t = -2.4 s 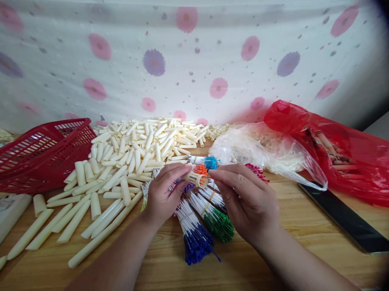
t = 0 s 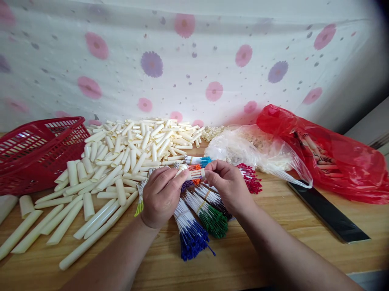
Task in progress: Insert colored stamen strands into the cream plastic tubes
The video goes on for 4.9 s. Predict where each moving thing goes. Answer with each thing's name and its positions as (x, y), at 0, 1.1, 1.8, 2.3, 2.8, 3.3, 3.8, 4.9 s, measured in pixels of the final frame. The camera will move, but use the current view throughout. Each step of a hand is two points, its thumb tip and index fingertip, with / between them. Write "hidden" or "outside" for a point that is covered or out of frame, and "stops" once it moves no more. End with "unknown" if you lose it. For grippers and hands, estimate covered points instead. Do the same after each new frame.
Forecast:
cream slotted plastic tube: (193, 175) (189, 174) (190, 171) (190, 172) (190, 173) (188, 172) stops
blue-purple tweezers: (238, 218) (238, 218) (243, 158) (236, 174) (229, 175) (231, 175) (230, 177) (253, 185)
left hand: (182, 180)/(191, 173) (188, 183)/(191, 173) (187, 177)/(189, 166) (188, 176)/(189, 166) (189, 177)/(190, 166) (190, 178)/(187, 166) stops
right hand: (203, 171)/(207, 177) (249, 223)/(242, 220) (231, 165)/(237, 160) (218, 178)/(225, 174) (213, 177)/(219, 174) (214, 178)/(220, 173) (212, 180)/(219, 174) (236, 179)/(252, 174)

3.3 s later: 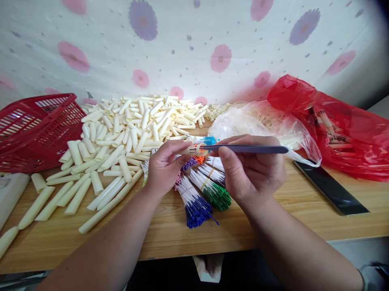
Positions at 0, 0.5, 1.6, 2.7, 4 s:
cream slotted plastic tube: (191, 150) (189, 149) (190, 149) (176, 139) (175, 141)
blue-purple tweezers: (243, 149) (243, 151) (275, 156) (246, 191) (246, 191)
left hand: (192, 156)/(189, 144) (192, 156)/(189, 145) (190, 158)/(190, 148) (178, 147)/(177, 142) (176, 147)/(179, 143)
right hand: (221, 155)/(228, 148) (219, 157)/(227, 149) (247, 154)/(272, 146) (204, 140)/(206, 136) (210, 150)/(212, 150)

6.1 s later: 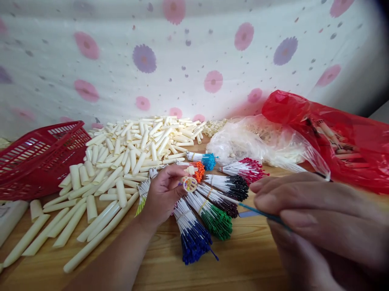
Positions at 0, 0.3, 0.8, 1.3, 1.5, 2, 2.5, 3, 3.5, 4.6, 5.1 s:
cream slotted plastic tube: (188, 184) (190, 188) (194, 189) (191, 184) (192, 185) (193, 181) (192, 178) (184, 174) (195, 175) (195, 178) (171, 171)
small cream plastic cap: (191, 171) (193, 172) (194, 174) (189, 171) (189, 171) (183, 170) (180, 169) (175, 166) hidden hidden (185, 171)
light blue-tipped stamen strand: (243, 206) (223, 203) (212, 192) (203, 181) (201, 182) (196, 180) (195, 178) hidden hidden hidden hidden
left hand: (189, 186)/(184, 177) (192, 189)/(186, 179) (193, 189)/(189, 181) (190, 186)/(188, 179) (190, 186)/(188, 181) (183, 184)/(188, 179) (181, 183)/(186, 178) (179, 178)/(177, 172) (197, 187)/(193, 180) (195, 190)/(195, 185) (173, 177)/(179, 172)
right hand: (259, 235)/(277, 228) (246, 216)/(236, 222) (228, 199)/(217, 203) (211, 186)/(204, 188) (210, 184)/(207, 189) (208, 178)/(207, 185) (204, 177)/(204, 181) (207, 181)/(199, 168) (206, 246)/(202, 242) (225, 198)/(224, 205) (194, 180)/(192, 172)

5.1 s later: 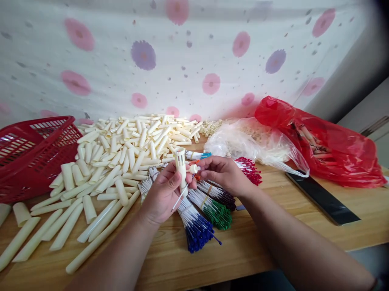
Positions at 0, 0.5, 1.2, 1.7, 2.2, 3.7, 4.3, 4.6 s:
cream slotted plastic tube: (181, 170) (184, 170) (184, 172) (183, 165) (194, 179) (191, 179) (195, 178) (195, 175)
small cream plastic cap: (194, 169) (196, 169) (198, 171) (196, 169) (195, 166) (188, 166) stops
dark blue-tipped stamen strand: (181, 196) (185, 192) (189, 193) (231, 160) (233, 187) (204, 177) (197, 178) (197, 175)
left hand: (184, 174)/(188, 170) (185, 172)/(190, 168) (184, 175)/(190, 170) (186, 174)/(181, 166) (195, 181)/(188, 173) (187, 181)/(187, 176) (184, 179)/(189, 179) (183, 178)/(189, 177)
right hand: (200, 177)/(197, 170) (203, 172)/(200, 166) (206, 175)/(204, 170) (252, 156)/(257, 158) (251, 197)/(251, 206) (212, 178)/(208, 179) (206, 176)/(209, 177) (204, 173)/(206, 176)

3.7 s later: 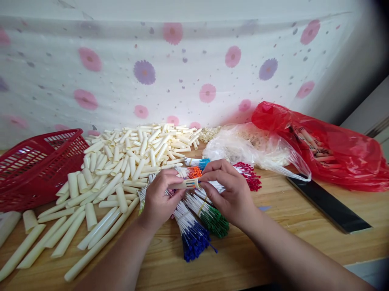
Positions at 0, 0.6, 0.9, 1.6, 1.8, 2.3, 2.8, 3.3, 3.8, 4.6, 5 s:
cream slotted plastic tube: (186, 184) (189, 184) (189, 180) (183, 177) (197, 184) (206, 194) (190, 178) (186, 180) (180, 183) (188, 179) (188, 185)
small cream plastic cap: (183, 172) (181, 173) (180, 173) hidden hidden hidden hidden (193, 185) (192, 184) (190, 177) (189, 174)
green-tipped stamen strand: hidden hidden hidden hidden hidden hidden (220, 200) (182, 201) (181, 204) (200, 181) (222, 189)
left hand: (183, 186)/(181, 182) (179, 185)/(183, 184) (179, 184)/(183, 183) (186, 183)/(179, 177) (198, 192)/(194, 186) (204, 202)/(203, 198) (194, 187)/(192, 184) (187, 187)/(188, 184) (180, 185)/(185, 184) (188, 189)/(184, 182) (193, 188)/(182, 182)
right hand: (204, 183)/(199, 184) (199, 181)/(202, 182) (197, 179)/(200, 181) (223, 172)/(220, 172) (224, 215)/(222, 218) (215, 211)/(216, 214) (241, 199)/(240, 206) (198, 185)/(197, 185) (200, 184)/(197, 181) (211, 165)/(215, 163) (241, 199)/(240, 201)

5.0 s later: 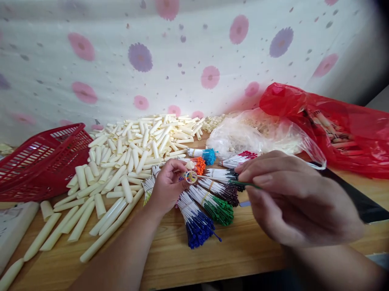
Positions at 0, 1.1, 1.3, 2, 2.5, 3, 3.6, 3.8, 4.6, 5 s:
cream slotted plastic tube: (190, 176) (192, 173) (191, 172) (193, 168) (193, 169) (193, 169) (180, 173) (185, 178) (190, 188) (191, 186)
blue-purple tweezers: (245, 204) (245, 204) (245, 204) (245, 204) (245, 204) (245, 204) (245, 204) (252, 212) hidden hidden
small cream plastic cap: (190, 165) (187, 162) (187, 162) (185, 164) (185, 164) (187, 163) (191, 167) (197, 175) stops
green-tipped stamen strand: (224, 180) (204, 167) (202, 169) (196, 168) (196, 168) (196, 167) hidden hidden hidden hidden
left hand: (195, 179)/(184, 173) (190, 181)/(185, 171) (188, 180)/(186, 171) (186, 175)/(186, 174) (188, 175)/(187, 175) (189, 176)/(187, 173) (180, 177)/(184, 172) (187, 195)/(189, 183) (191, 199)/(192, 188) (191, 199)/(193, 188)
right hand: (246, 191)/(245, 194) (209, 168)/(203, 168) (209, 168)/(207, 171) (204, 166)/(203, 168) (203, 166)/(203, 168) (206, 163)/(202, 169) (259, 198)/(250, 197) (263, 205)/(256, 207) (223, 237)/(203, 239) (222, 237)/(200, 244)

